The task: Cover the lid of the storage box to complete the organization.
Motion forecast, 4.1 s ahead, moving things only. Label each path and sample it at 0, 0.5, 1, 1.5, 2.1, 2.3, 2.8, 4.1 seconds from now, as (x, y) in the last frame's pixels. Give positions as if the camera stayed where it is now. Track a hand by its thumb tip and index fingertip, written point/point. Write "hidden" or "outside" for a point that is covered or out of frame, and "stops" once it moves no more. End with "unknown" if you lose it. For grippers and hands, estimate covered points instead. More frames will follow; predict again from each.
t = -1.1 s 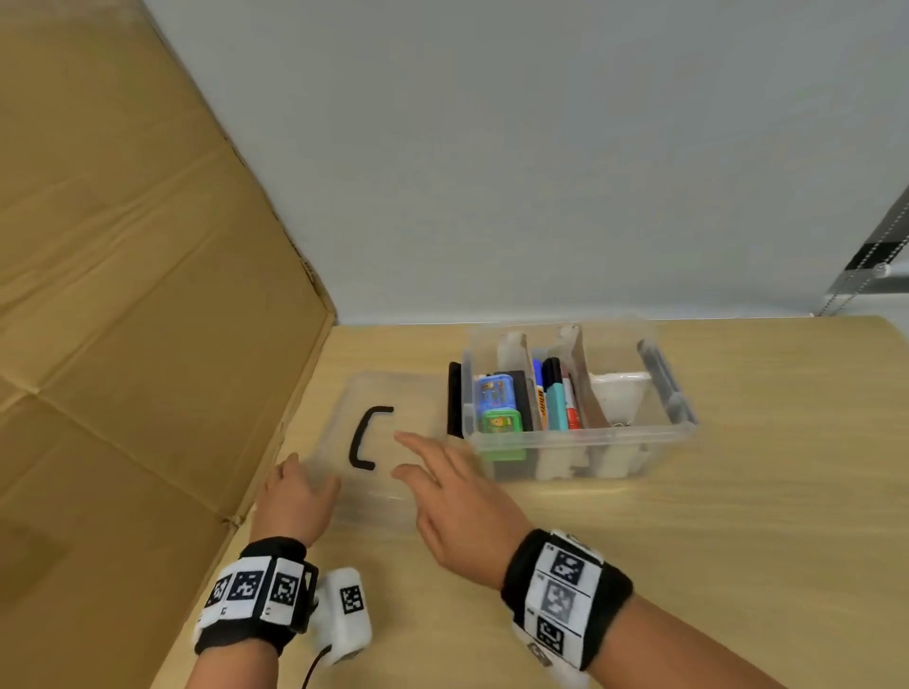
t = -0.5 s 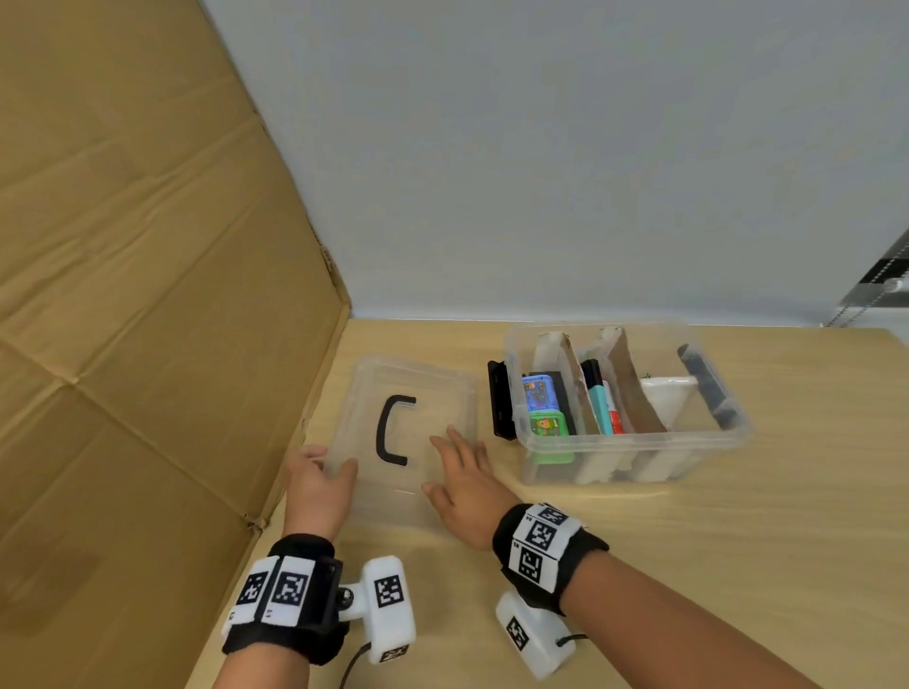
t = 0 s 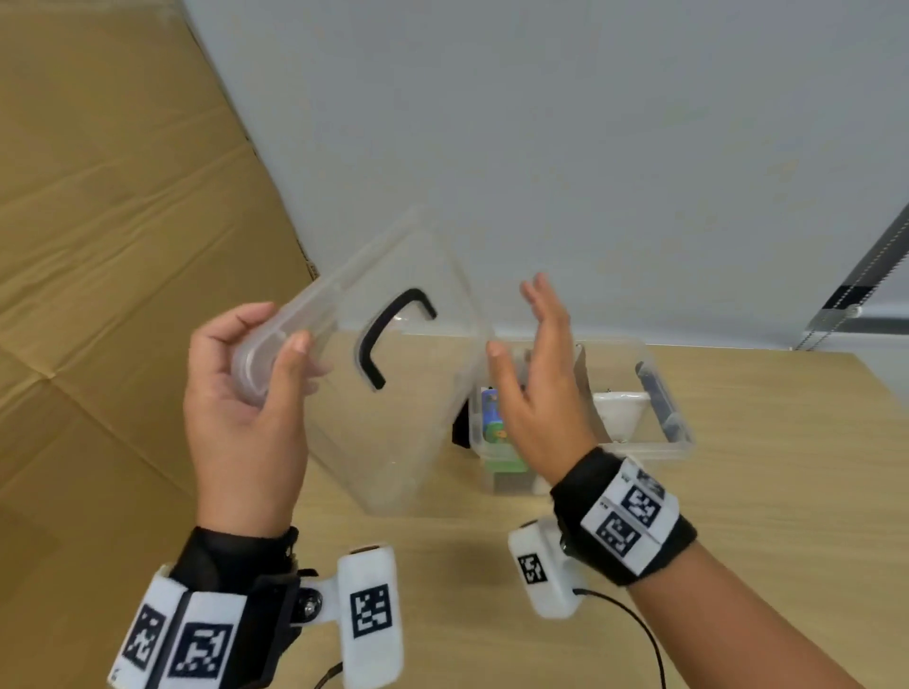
clear plastic lid with black handle: (381, 361) (603, 359) (578, 390) stops
left hand: (301, 334)/(274, 309) (526, 369)/(495, 319) (508, 388)/(475, 356) (528, 398)/(474, 365) (529, 401)/(469, 350) (533, 394)/(461, 356) (533, 393)/(487, 362) (538, 393)/(493, 356)
right hand: (496, 340)/(526, 279) (698, 345)/(691, 362) (651, 380)/(657, 344) (633, 376)/(660, 350) (616, 385)/(659, 352) (616, 385)/(657, 352) (614, 385)/(657, 351) (607, 389)/(640, 336)

